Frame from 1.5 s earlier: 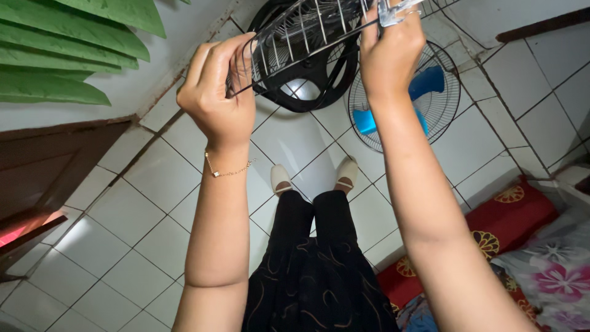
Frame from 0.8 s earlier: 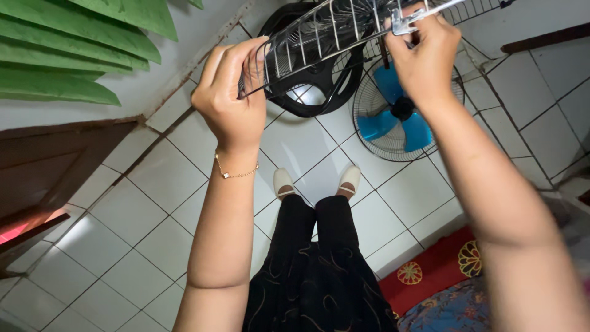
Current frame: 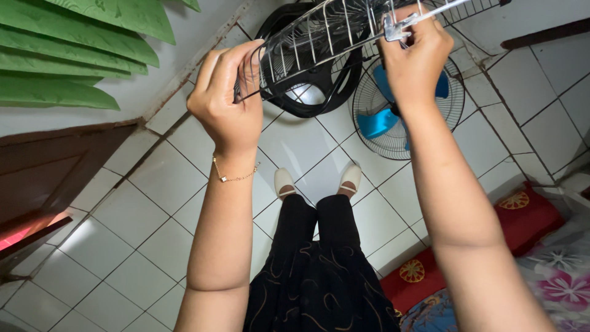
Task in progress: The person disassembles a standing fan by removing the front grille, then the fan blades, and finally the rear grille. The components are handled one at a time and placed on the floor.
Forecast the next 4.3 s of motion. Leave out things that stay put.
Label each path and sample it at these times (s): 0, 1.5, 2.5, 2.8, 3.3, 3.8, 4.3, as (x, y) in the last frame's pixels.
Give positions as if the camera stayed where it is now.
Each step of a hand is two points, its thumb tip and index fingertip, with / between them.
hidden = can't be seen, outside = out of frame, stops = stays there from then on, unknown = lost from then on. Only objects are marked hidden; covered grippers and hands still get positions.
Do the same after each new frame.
rear wire fan grille: (355, 24) (371, 29) (376, 31) (371, 27) (368, 34) (368, 35) outside
left hand: (256, 46)/(253, 43) (263, 55)/(263, 49) (267, 56)/(267, 50) (264, 55)/(262, 51) (261, 59)/(261, 52) (262, 60)/(259, 55) (257, 60)/(257, 52)
right hand: (387, 24)/(395, 23) (391, 29)/(394, 31) (392, 25)/(396, 27) (390, 29)/(392, 30) (411, 27)/(413, 23) (388, 23)/(395, 30) (387, 23)/(393, 25)

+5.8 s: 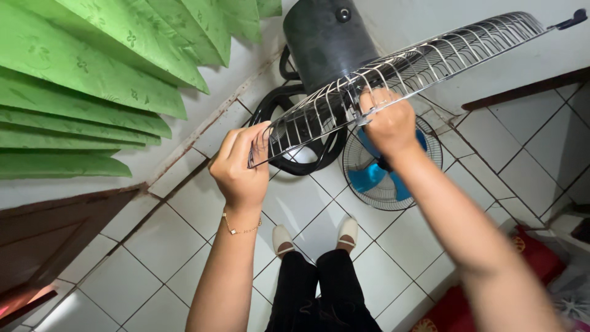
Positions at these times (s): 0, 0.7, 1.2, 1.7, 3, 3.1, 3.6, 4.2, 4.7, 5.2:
rear wire fan grille: (389, 81) (392, 86) (396, 81) (397, 82) (397, 83) (399, 84) (396, 85) (395, 86) (394, 89) (373, 90)
black grille lock nut: hidden (371, 102) (370, 99) (373, 99) (372, 101) (372, 101) (371, 102) (370, 103) (372, 104) (366, 149)
right hand: (366, 100)/(364, 93) (358, 96)/(364, 95) (359, 90)/(367, 90) (362, 89)/(367, 90) (363, 92)/(370, 89) (363, 96)/(371, 90) (363, 94)/(370, 89) (360, 96)/(368, 91) (360, 97)/(368, 94) (353, 140)/(362, 137)

